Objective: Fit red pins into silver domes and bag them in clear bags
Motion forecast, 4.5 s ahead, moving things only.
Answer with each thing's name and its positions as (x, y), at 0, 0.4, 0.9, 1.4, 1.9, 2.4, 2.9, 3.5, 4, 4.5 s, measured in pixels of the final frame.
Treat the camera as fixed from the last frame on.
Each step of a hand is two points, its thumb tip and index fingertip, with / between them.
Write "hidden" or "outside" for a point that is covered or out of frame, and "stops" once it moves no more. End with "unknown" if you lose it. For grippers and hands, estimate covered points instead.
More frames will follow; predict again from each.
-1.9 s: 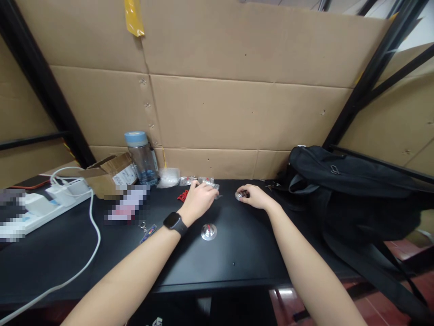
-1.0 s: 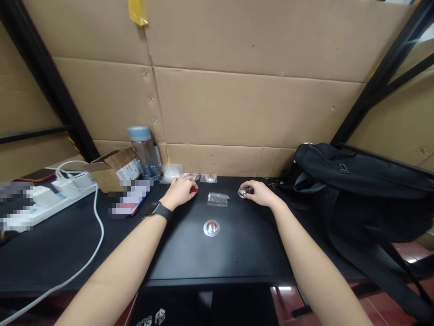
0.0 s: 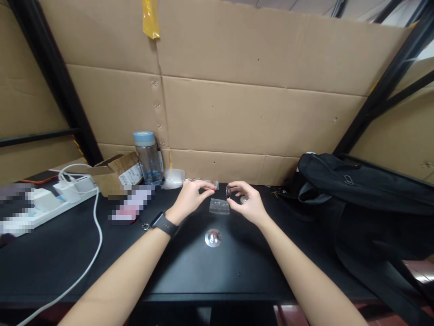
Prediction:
silver dome: (229, 192) (221, 194) (222, 195) (222, 197) (222, 196) (222, 205) (225, 205) (225, 204) (237, 209) (236, 208)
small red pin: (212, 191) (219, 192) (220, 194) (221, 196) (221, 195) (223, 200) (226, 205) (226, 199) (236, 207) (237, 205)
left hand: (215, 192)/(216, 191) (220, 194)/(222, 195) (221, 196)/(222, 197) (220, 197)/(222, 200) (219, 197)/(221, 199) (220, 194)/(223, 195) (225, 204)/(226, 205) (223, 195)/(222, 197) (216, 208)/(225, 205) (217, 211)/(226, 212)
right hand: (231, 200)/(230, 187) (222, 204)/(224, 190) (221, 203)/(225, 201) (224, 202)/(225, 203) (224, 201)/(226, 198) (227, 203)/(227, 204) (231, 201)/(230, 203) (225, 209)/(224, 198) (237, 217)/(236, 210) (235, 213)/(236, 208)

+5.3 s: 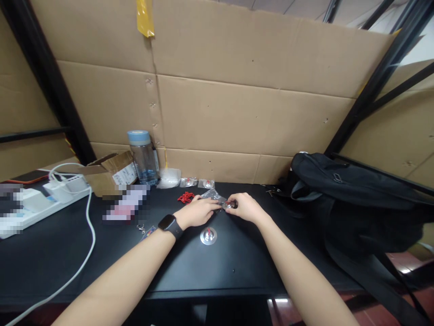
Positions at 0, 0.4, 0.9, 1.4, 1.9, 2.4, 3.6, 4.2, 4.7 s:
silver dome with red pin: (208, 235) (208, 235) (208, 235) (208, 235) (208, 235) (210, 237) (222, 197) (220, 199) (225, 201)
silver dome: (230, 205) (229, 204) (226, 205) (225, 208) (223, 209) (217, 214) (224, 199) (222, 199) (227, 199)
small red pin: (232, 204) (231, 205) (230, 206) (228, 208) (221, 209) hidden hidden hidden hidden
left hand: (213, 212)/(224, 210) (212, 212)/(223, 211) (212, 213)/(224, 214) (210, 216)/(224, 217) (210, 214)/(220, 215) (206, 239)/(214, 235) (215, 191)/(217, 193) (218, 201)/(217, 201) (219, 203)/(218, 200)
right hand: (228, 211)/(228, 205) (227, 209)/(228, 204) (222, 211)/(225, 206) (228, 216)/(223, 210) (223, 212)/(221, 208) (219, 211)/(217, 212) (222, 194)/(223, 194) (224, 198)/(221, 191) (226, 199)/(227, 189)

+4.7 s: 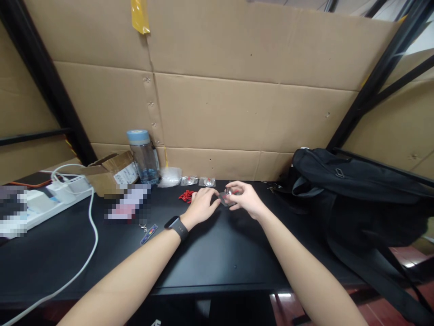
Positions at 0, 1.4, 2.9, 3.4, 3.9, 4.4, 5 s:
silver dome with red pin: (226, 198) (234, 205) hidden hidden hidden hidden hidden
silver dome: (228, 197) (236, 204) hidden hidden hidden hidden hidden
left hand: (220, 200)/(219, 197) (218, 218)/(228, 213) (211, 226)/(225, 218) (207, 210)/(220, 201) (213, 199)/(210, 201) (209, 199)/(209, 191) (216, 209)/(214, 206)
right hand: (227, 196)/(227, 187) (235, 213)/(233, 208) (221, 201)/(221, 194) (228, 195)/(224, 195) (225, 198)/(225, 199) (226, 199)/(226, 192) (218, 213)/(214, 205)

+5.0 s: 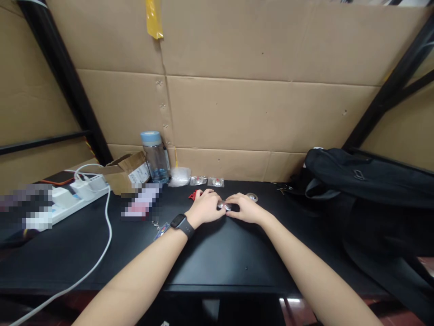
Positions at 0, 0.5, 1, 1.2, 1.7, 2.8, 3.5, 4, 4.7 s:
clear plastic bag: (224, 206) (228, 204) (236, 183) (238, 181) (233, 183) stops
silver dome: (252, 197) (252, 197) (252, 197) (252, 197) (252, 197) (252, 198) (227, 195) stops
small red pin: hidden hidden hidden hidden hidden (212, 208) (223, 198) (225, 192) (225, 191)
left hand: (226, 211)/(223, 207) (222, 200)/(223, 203) (196, 184)/(199, 182) (174, 185)/(180, 180) (202, 197)/(204, 194) (207, 205)/(210, 209) (223, 199)/(222, 199) (225, 192)/(225, 195) (226, 192)/(227, 196)
right hand: (228, 215)/(223, 206) (231, 202)/(228, 198) (240, 188)/(240, 184) (244, 184)/(244, 180) (241, 187)/(243, 183) (256, 204)/(250, 194) (227, 205)/(226, 189) stops

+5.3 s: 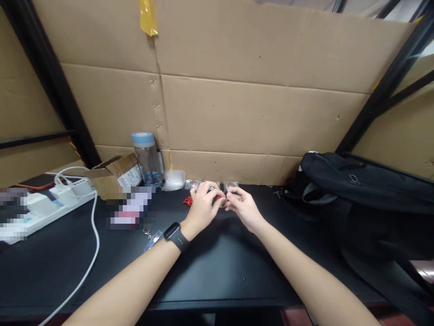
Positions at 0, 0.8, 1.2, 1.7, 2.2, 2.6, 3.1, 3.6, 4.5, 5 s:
right hand: (228, 195)/(228, 194) (224, 207)/(230, 199) (225, 207)/(230, 198) (225, 206)/(230, 199) (226, 204)/(231, 198) (223, 206)/(229, 198) (224, 205)/(230, 197) (224, 206)/(230, 197) (227, 204)/(231, 194) (223, 207)/(229, 197)

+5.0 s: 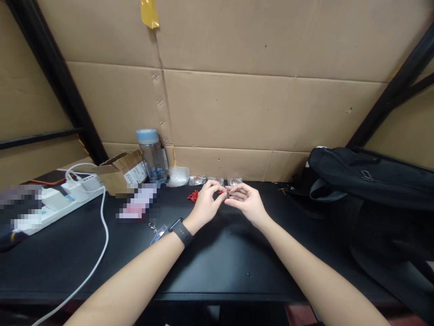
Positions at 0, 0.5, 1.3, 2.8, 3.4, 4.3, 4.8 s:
silver dome: (228, 192) (226, 192) (226, 191) (226, 193) (226, 195) (227, 201) (235, 210)
small red pin: (224, 192) (222, 191) (223, 192) (224, 193) (223, 195) (229, 200) (235, 208)
left hand: (225, 194)/(227, 194) (225, 193)/(225, 193) (230, 194)/(230, 191) (229, 193)/(229, 197) (224, 194)/(226, 193) (231, 205)/(232, 197) (209, 193)/(209, 195)
right hand: (227, 203)/(233, 194) (229, 199)/(230, 193) (230, 197)/(229, 184) (230, 197)/(226, 184) (229, 196)/(231, 189) (231, 203)/(233, 206) (237, 206)/(238, 208)

